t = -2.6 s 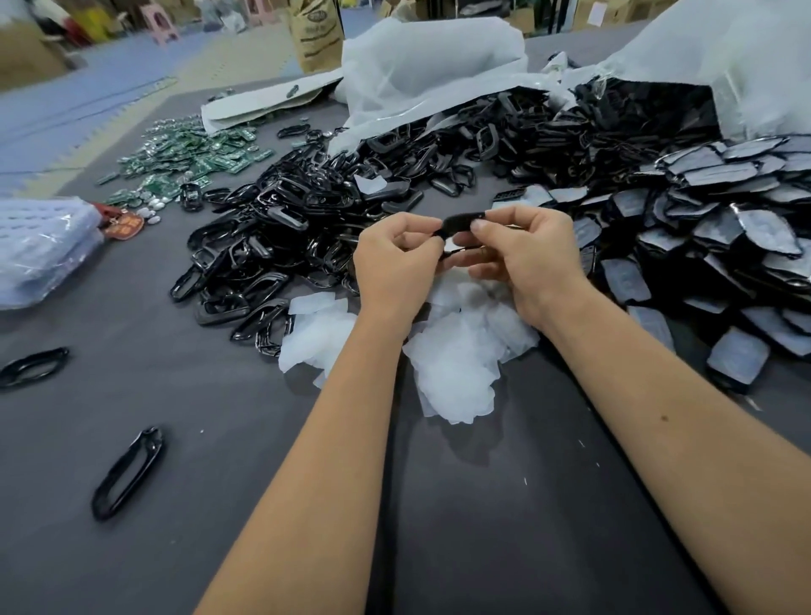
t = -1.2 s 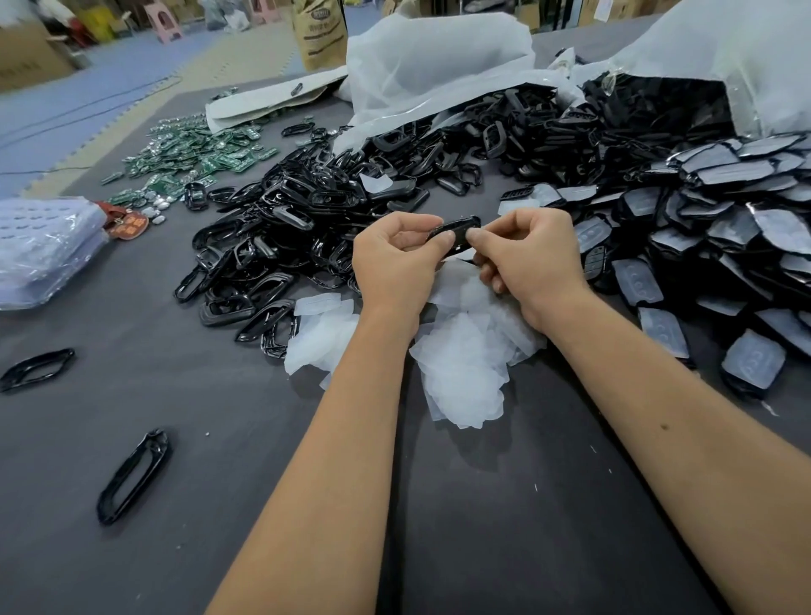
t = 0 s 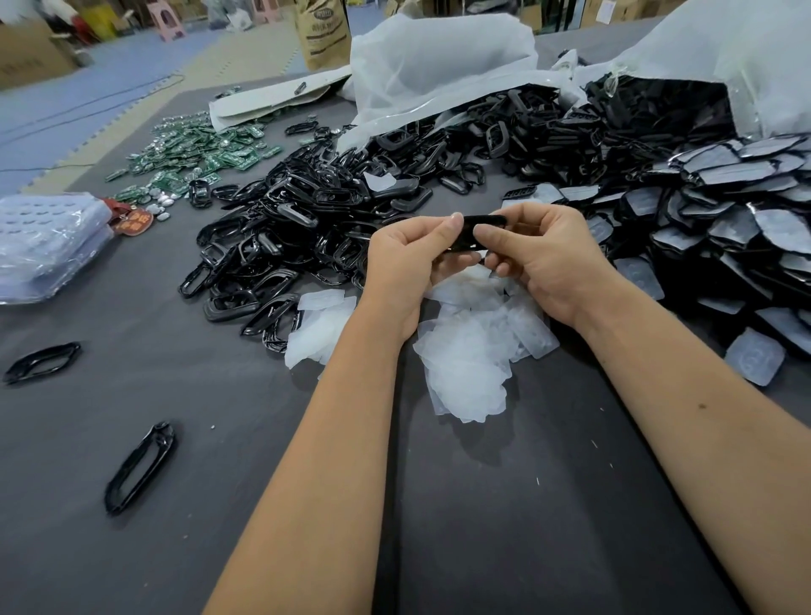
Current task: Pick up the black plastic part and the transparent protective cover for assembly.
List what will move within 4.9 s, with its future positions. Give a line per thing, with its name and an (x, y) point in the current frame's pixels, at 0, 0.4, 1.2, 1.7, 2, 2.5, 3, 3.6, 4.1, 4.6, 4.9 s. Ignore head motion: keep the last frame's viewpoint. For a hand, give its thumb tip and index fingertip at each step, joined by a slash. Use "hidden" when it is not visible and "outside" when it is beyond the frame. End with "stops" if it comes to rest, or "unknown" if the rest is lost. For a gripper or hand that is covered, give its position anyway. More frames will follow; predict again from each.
black plastic key fob shell: (474, 232) (472, 237) (460, 239) (447, 236) (454, 238) (452, 235) (458, 237) stops
translucent protective cover: hidden hidden hidden (489, 225) (486, 206) (481, 211) (457, 236) (461, 237) stops
left hand: (455, 225)/(464, 232) (462, 249)/(465, 227) (450, 253)/(458, 222) (451, 245)/(455, 217) (456, 242)/(455, 222) (460, 237)/(458, 216) (418, 201)/(457, 222) (451, 244)/(466, 221) stops
right hand: (474, 235)/(482, 229) (474, 238)/(489, 238) (505, 331)/(510, 298) (494, 203)/(501, 209) (507, 197)/(505, 205) (492, 208)/(495, 204) (467, 228)/(478, 231) (468, 230)/(485, 231) stops

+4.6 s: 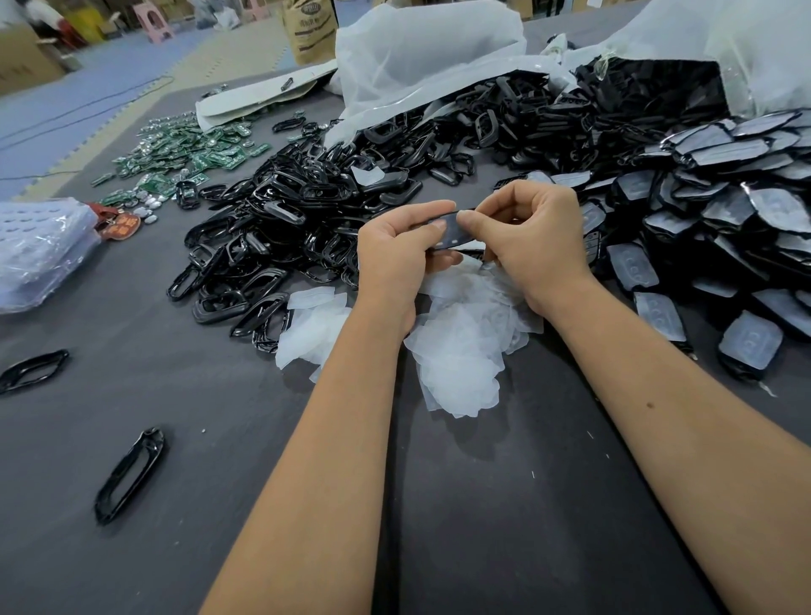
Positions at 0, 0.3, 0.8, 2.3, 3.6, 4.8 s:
black plastic key fob shell: (450, 230) (452, 228) (460, 224) (458, 227) (434, 222) (444, 211)
translucent protective cover: (451, 230) (453, 229) (460, 226) (459, 228) (435, 219) hidden
left hand: (440, 232)/(454, 211) (440, 230)/(453, 211) (445, 229)/(458, 208) (455, 234)/(461, 212) (416, 219)/(426, 211) (428, 207)/(441, 212)
right hand: (459, 215)/(477, 220) (461, 216)/(481, 221) (457, 225)/(470, 216) (469, 220)/(463, 213) (445, 240)/(441, 213) (462, 229)/(457, 209)

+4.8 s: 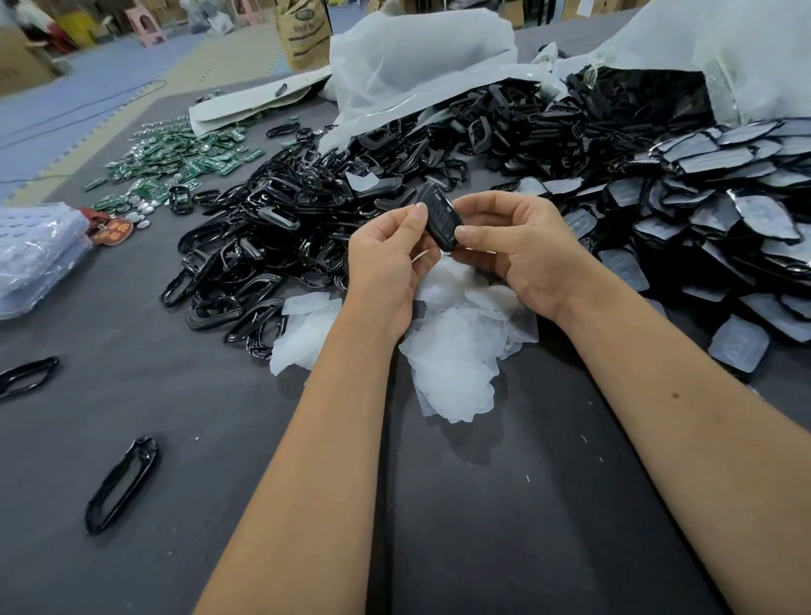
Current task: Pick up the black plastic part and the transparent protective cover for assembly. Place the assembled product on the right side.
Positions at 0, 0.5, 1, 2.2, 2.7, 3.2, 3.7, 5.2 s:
black plastic key fob shell: (438, 217) (454, 226) (463, 222) hidden hidden hidden hidden hidden
black plastic key fob shell: hidden hidden hidden hidden hidden hidden (419, 212) (451, 241)
small black button insert: hidden hidden hidden hidden hidden (486, 186) (474, 202) (452, 242)
left hand: (423, 213)/(436, 218) (436, 219)/(452, 220) (444, 222)/(450, 214) (539, 201)/(562, 188) (463, 196)/(455, 184) (464, 194)/(461, 196) (398, 227)/(421, 171) (426, 238)/(448, 226)
right hand: (456, 235)/(451, 215) (469, 231)/(463, 199) (476, 231)/(476, 199) (610, 141)/(583, 143) (514, 182)/(497, 181) (488, 177)/(487, 186) (473, 213)/(476, 205) (462, 229)/(473, 230)

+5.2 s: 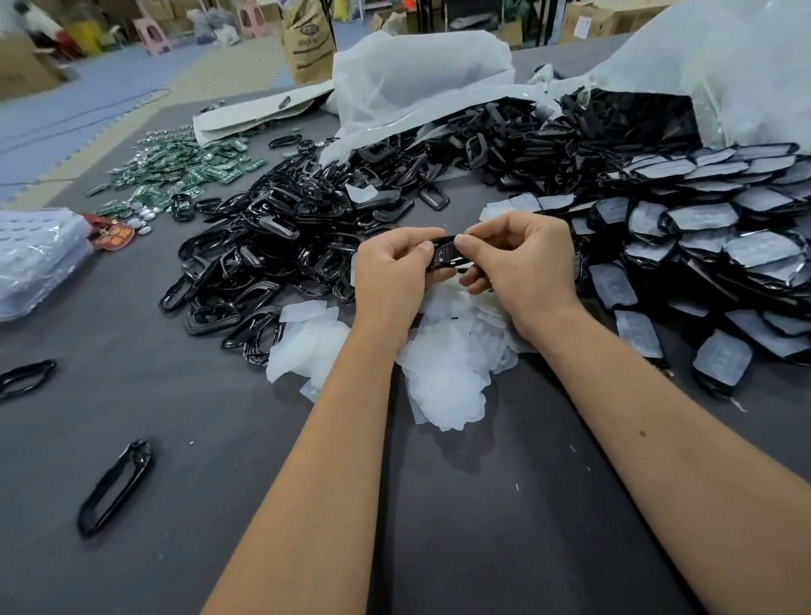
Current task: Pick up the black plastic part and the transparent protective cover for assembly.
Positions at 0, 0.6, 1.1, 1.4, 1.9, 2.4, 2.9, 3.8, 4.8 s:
black plastic key fob shell: (446, 252) (446, 249) (447, 240) (450, 241) (447, 248) (393, 217) (390, 218) (373, 199) (434, 192)
small black button insert: (447, 254) (449, 253) (447, 245) (450, 246) (448, 253) (396, 218) (394, 218) (377, 199) (439, 192)
translucent protective cover: hidden hidden hidden hidden hidden hidden hidden (488, 226) (459, 248)
left hand: (422, 250)/(443, 239) (433, 253)/(444, 237) (438, 250)/(441, 229) (438, 251)/(445, 232) (439, 259)/(442, 238) (394, 232)/(385, 214) (393, 233)/(385, 216) (372, 216)/(363, 198) (428, 207)/(424, 184)
right hand: (458, 242)/(468, 242) (458, 241)/(470, 242) (454, 237)/(465, 240) (456, 240)/(467, 242) (456, 243)/(468, 240) (396, 344)/(405, 333) (410, 357)/(421, 346) (494, 214)/(492, 232) (451, 248)/(456, 250)

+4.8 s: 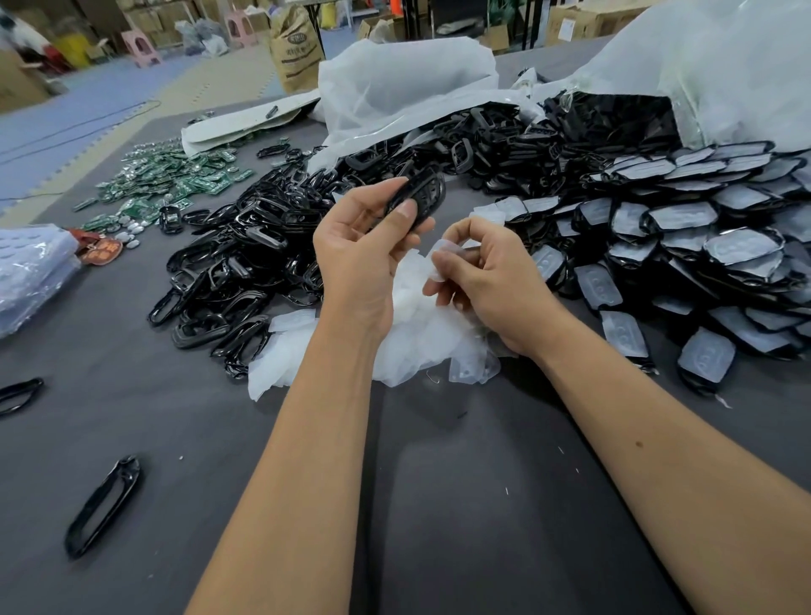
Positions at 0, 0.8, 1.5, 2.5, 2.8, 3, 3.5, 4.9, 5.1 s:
black plastic key fob shell: (417, 199) (410, 221) (385, 206) (417, 233) (424, 237) (423, 236) (423, 241) (435, 248) (439, 249)
small black button insert: (422, 199) (415, 221) (389, 207) (422, 233) (429, 237) (428, 237) (427, 243) hidden hidden
translucent protective cover: (445, 254) (460, 232) (456, 235) (461, 246) (471, 247) (471, 248) (460, 241) (435, 248) (439, 249)
left hand: (412, 215)/(407, 192) (408, 236)/(403, 221) (370, 222)/(374, 202) (405, 245)/(407, 230) (409, 248)/(411, 232) (406, 254)/(410, 232) (409, 256)/(413, 235) (403, 241)/(430, 237) (408, 245)/(433, 237)
right hand: (437, 254)/(442, 255) (459, 236)/(471, 220) (470, 229)/(458, 243) (457, 243)/(455, 232) (472, 234)/(456, 216) (473, 238)/(454, 227) (452, 243)/(457, 223) (450, 236)/(463, 227) (455, 234)/(466, 229)

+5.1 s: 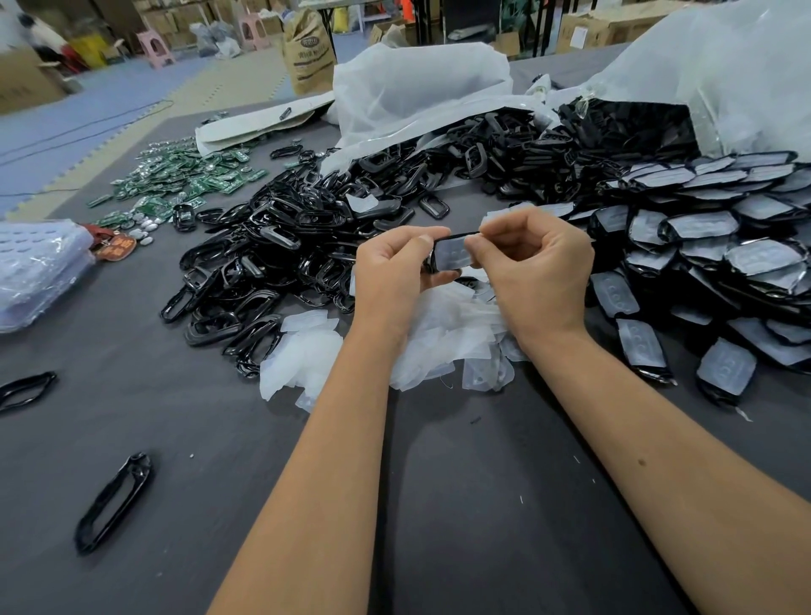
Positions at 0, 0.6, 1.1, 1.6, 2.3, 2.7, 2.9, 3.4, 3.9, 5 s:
left hand: (422, 248)/(448, 241) (438, 251)/(443, 240) (443, 258)/(449, 239) (443, 257)/(450, 238) (442, 253)/(447, 243) (441, 250)/(444, 237) (438, 252)/(444, 239) (453, 253)/(449, 237) (443, 251)/(444, 238) (443, 250)/(450, 241)
right hand: (470, 238)/(482, 234) (466, 232)/(478, 230) (470, 237)/(480, 238) (469, 239)/(478, 237) (471, 238)/(485, 234) (499, 208)/(481, 234) (471, 230)/(471, 242) (471, 235)/(473, 244) (468, 241)/(469, 245) (476, 246)/(466, 249)

